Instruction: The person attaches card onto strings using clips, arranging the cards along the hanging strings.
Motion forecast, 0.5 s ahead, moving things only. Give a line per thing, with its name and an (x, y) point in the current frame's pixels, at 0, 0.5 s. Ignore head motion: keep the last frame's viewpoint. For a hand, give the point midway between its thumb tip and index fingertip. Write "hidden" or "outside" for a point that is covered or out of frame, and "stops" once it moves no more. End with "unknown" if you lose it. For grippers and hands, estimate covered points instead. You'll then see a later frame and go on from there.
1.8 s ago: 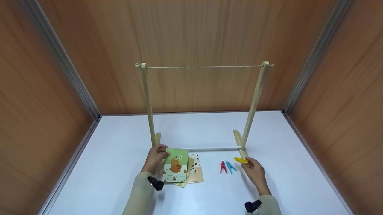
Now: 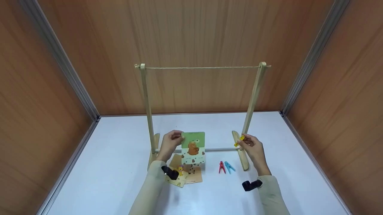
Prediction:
green bear card: (193, 148) (198, 139)
yellow clothespin: (239, 141) (239, 133)
left hand: (181, 136) (185, 127)
right hand: (238, 137) (237, 129)

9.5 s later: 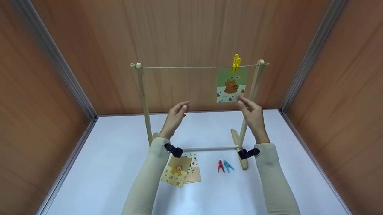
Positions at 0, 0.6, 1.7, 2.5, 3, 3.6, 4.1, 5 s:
left hand: (185, 104) (178, 123) (170, 149) (168, 154) (167, 157) (168, 159) stops
right hand: (237, 99) (232, 121) (229, 150) (229, 158) (227, 164) (226, 167) stops

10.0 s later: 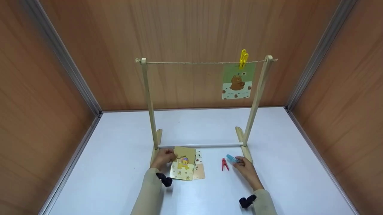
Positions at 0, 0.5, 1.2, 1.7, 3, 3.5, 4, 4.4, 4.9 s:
yellow and tan cartoon card: (184, 163) (185, 160) (186, 152) (189, 142) (197, 123) (199, 118) (200, 113) (202, 109) (203, 103)
blue clothespin: (232, 159) (231, 161) (231, 156) (229, 149) (225, 131) (223, 122) (222, 115) (222, 107) (222, 97)
left hand: (173, 156) (174, 152) (174, 143) (175, 134) (184, 116) (186, 111) (187, 106) (188, 101) (190, 96)
right hand: (231, 161) (232, 160) (231, 154) (229, 145) (224, 127) (223, 118) (222, 110) (223, 103) (224, 92)

